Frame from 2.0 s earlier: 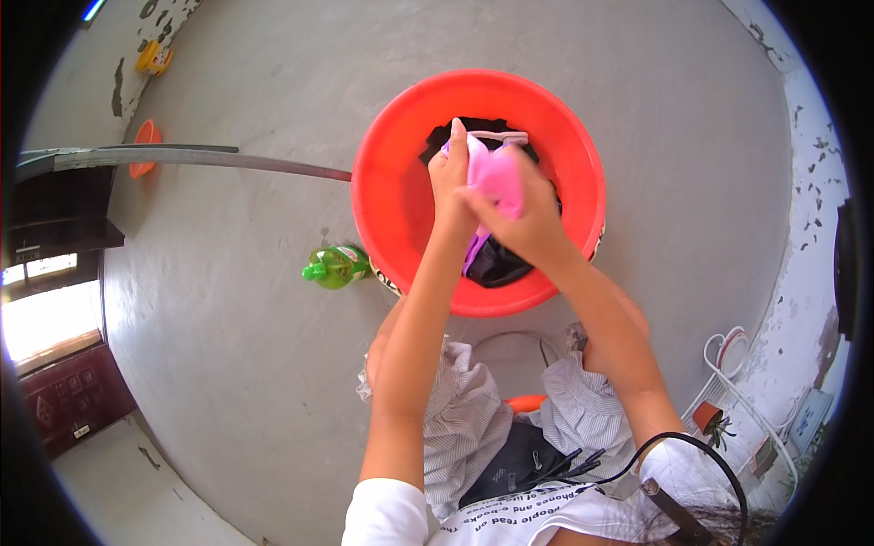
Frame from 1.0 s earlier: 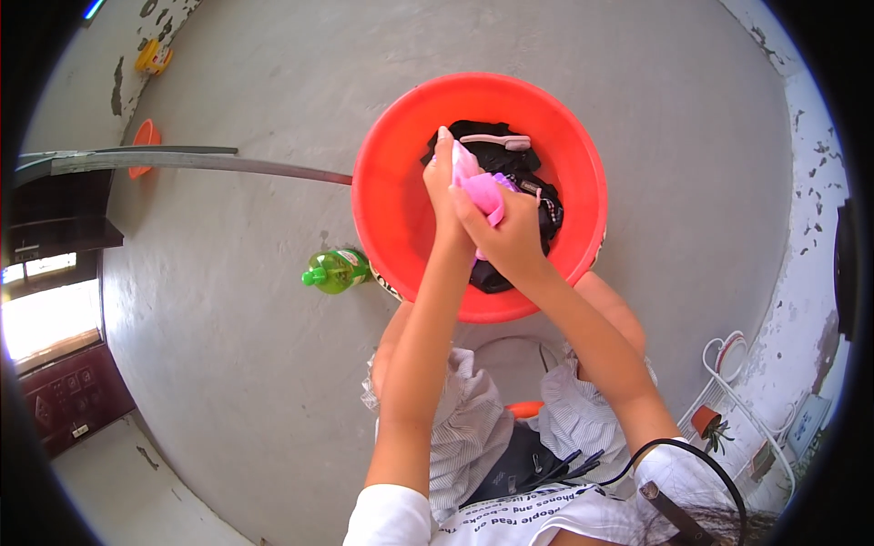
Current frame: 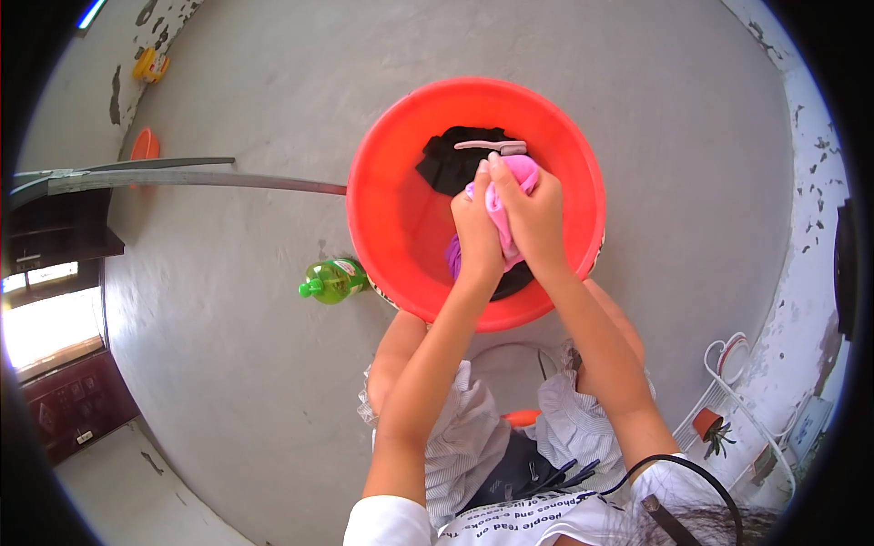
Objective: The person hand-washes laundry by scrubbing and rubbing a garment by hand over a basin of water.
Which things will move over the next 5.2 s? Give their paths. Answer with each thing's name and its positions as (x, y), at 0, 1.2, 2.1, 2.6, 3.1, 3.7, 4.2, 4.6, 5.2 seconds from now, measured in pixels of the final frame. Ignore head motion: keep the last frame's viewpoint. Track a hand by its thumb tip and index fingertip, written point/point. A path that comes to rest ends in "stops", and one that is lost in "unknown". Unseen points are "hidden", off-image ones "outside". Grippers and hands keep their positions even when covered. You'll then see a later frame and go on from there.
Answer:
pink and purple garment: (498, 207) (488, 201) (470, 203) (511, 206) (465, 203) (473, 202) (508, 206) (472, 203) (491, 205)
left hand: (482, 166)/(504, 188) (462, 151)/(474, 182) (423, 155)/(441, 185) (493, 175)/(514, 190) (421, 157)/(437, 188) (442, 160)/(460, 184) (483, 170)/(508, 199) (436, 154)/(452, 188) (470, 165)/(492, 177)
right hand: (497, 161)/(492, 185) (483, 175)/(484, 192) (452, 197)/(462, 209) (506, 151)/(502, 176) (445, 198)/(452, 213) (461, 186)/(467, 203) (500, 154)/(500, 183) (459, 189)/(464, 205) (492, 156)/(486, 179)

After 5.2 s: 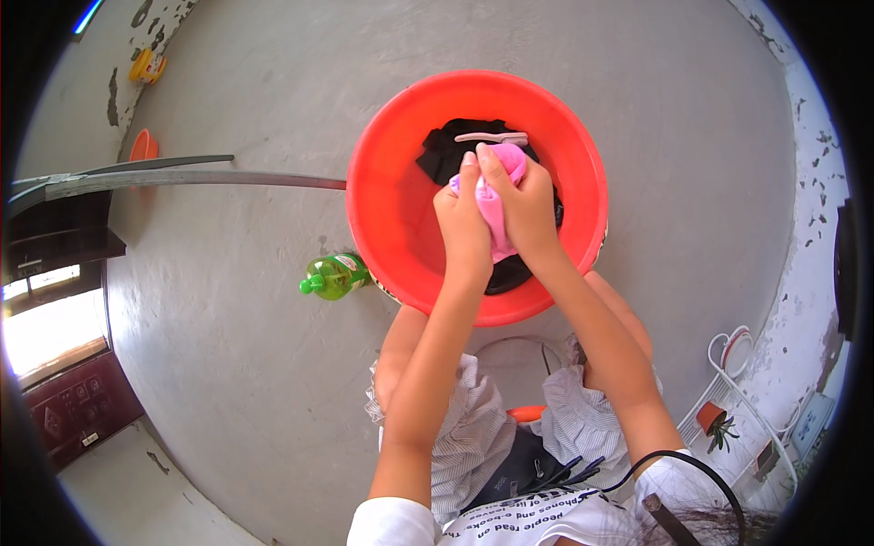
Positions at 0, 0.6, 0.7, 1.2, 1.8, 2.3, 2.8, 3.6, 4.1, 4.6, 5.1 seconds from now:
pink and purple garment: (490, 199) (502, 200) (496, 200) (484, 195) (473, 196) (497, 197) (499, 197) (507, 197) (472, 194) (485, 197) (507, 196)
left hand: (468, 159)/(491, 171) (476, 163)/(498, 189) (472, 161)/(495, 189) (464, 153)/(488, 166) (434, 148)/(451, 182) (472, 157)/(492, 181) (476, 152)/(499, 175) (488, 160)/(506, 182) (435, 146)/(451, 172) (462, 154)/(481, 166) (488, 159)/(506, 180)
right hand: (490, 149)/(485, 173) (495, 151)/(494, 163) (491, 153)/(488, 166) (477, 162)/(479, 172) (457, 184)/(461, 194) (491, 147)/(487, 167) (496, 148)/(491, 168) (501, 144)/(498, 167) (456, 184)/(463, 196) (484, 157)/(480, 172) (500, 142)/(497, 165)

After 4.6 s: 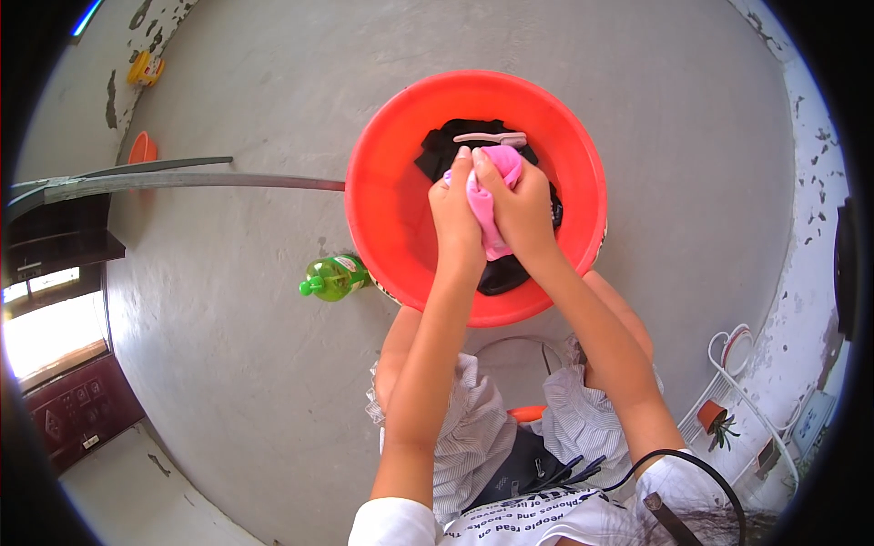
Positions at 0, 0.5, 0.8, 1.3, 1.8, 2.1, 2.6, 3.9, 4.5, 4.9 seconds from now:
pink and purple garment: (485, 197) (508, 196) (476, 194) (505, 198) (475, 196) (498, 199) (479, 197) (468, 191) (504, 194) (477, 194)
left hand: (461, 154)/(481, 165) (488, 159)/(506, 179) (446, 146)/(467, 169) (482, 160)/(506, 187) (445, 151)/(465, 181) (477, 159)/(495, 178) (458, 150)/(478, 172) (433, 147)/(449, 177) (483, 161)/(504, 185) (447, 152)/(465, 178)
right hand: (484, 156)/(480, 172) (500, 142)/(497, 165) (469, 170)/(473, 182) (496, 146)/(492, 165) (462, 173)/(469, 191) (491, 148)/(485, 165) (472, 170)/(474, 185) (460, 180)/(462, 181) (500, 145)/(498, 159) (473, 174)/(477, 181)

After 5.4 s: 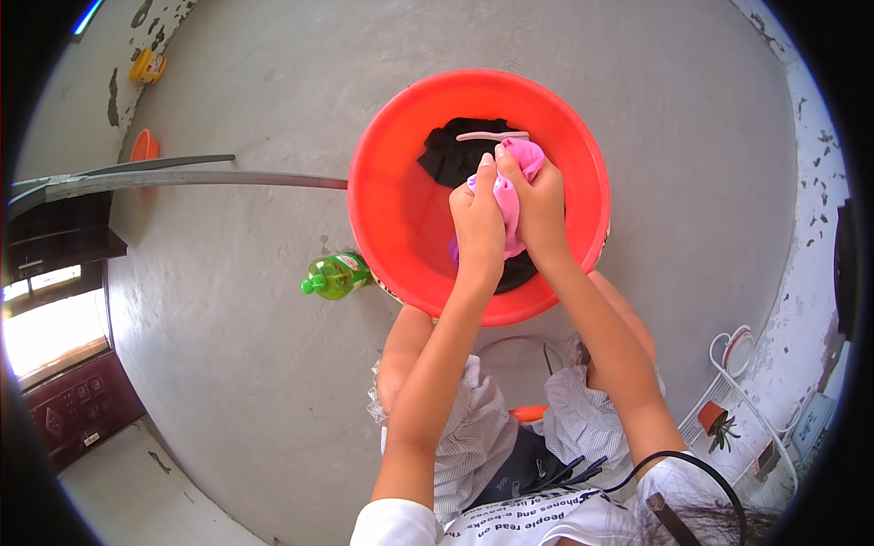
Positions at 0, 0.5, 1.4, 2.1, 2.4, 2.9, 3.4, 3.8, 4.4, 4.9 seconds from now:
pink and purple garment: (508, 198) (481, 194) (493, 198) (486, 194) (502, 193) (490, 193) (478, 190) (504, 192) (503, 195) (477, 195)
left hand: (487, 161)/(506, 188) (456, 148)/(474, 174) (472, 152)/(491, 169) (464, 144)/(485, 167) (483, 152)/(500, 174) (470, 149)/(491, 168) (444, 143)/(464, 173) (481, 157)/(502, 181) (483, 156)/(502, 182) (449, 148)/(465, 176)
right hand: (504, 150)/(500, 164) (475, 172)/(475, 176) (492, 152)/(490, 163) (485, 159)/(484, 169) (496, 143)/(493, 158) (487, 152)/(489, 165) (466, 174)/(471, 179) (497, 144)/(497, 159) (499, 147)/(500, 158) (467, 178)/(475, 183)

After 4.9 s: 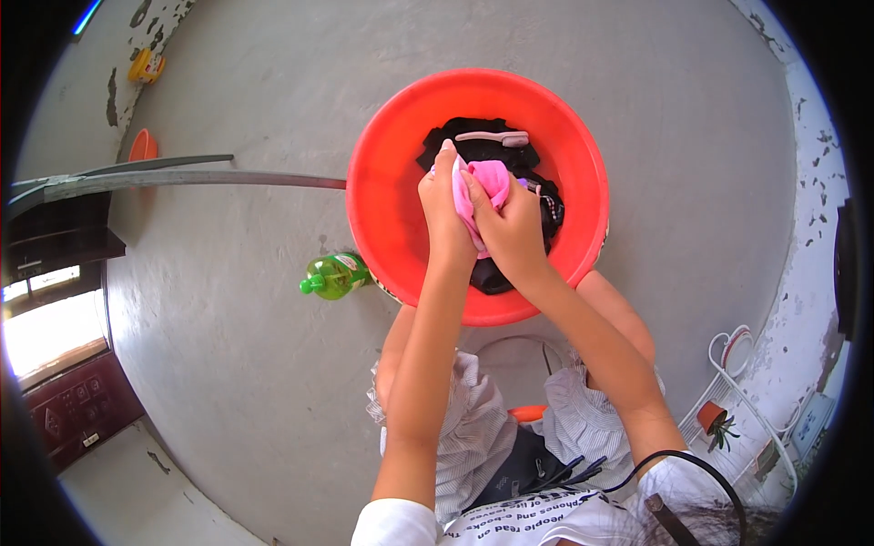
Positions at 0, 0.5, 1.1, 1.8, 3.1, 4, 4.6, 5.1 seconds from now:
pink and purple garment: (477, 194) (508, 197) (501, 197) (485, 194) (495, 196) (480, 192) (502, 197) (503, 197)
left hand: (448, 146)/(465, 174) (488, 159)/(504, 185) (478, 152)/(499, 180) (461, 148)/(477, 180) (473, 150)/(491, 179) (446, 139)/(465, 171) (477, 149)/(492, 185) (477, 151)/(500, 184)
right hand: (467, 177)/(474, 181) (503, 148)/(497, 159) (500, 154)/(496, 169) (480, 171)/(481, 182) (493, 152)/(489, 164) (473, 173)/(476, 179) (498, 146)/(494, 164) (500, 146)/(496, 162)

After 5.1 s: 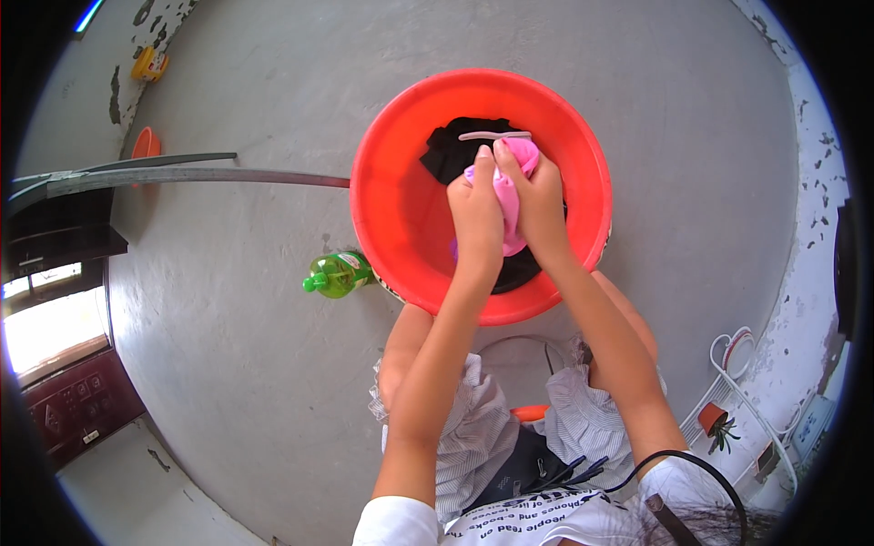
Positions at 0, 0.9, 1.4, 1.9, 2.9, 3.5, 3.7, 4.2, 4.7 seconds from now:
pink and purple garment: (507, 197) (513, 195) (486, 194) (491, 194) (483, 194) (496, 195) (481, 194) (502, 195) (508, 195)
left hand: (481, 151)/(504, 183) (491, 154)/(507, 183) (460, 144)/(475, 174) (467, 148)/(486, 172) (456, 145)/(472, 173) (473, 151)/(492, 172) (454, 146)/(470, 174) (480, 151)/(498, 175) (485, 151)/(504, 181)
right hand: (504, 146)/(499, 161) (507, 142)/(504, 166) (481, 166)/(481, 178) (490, 159)/(489, 172) (478, 171)/(479, 179) (495, 151)/(492, 169) (473, 179)/(477, 189) (501, 148)/(497, 166) (504, 149)/(501, 166)

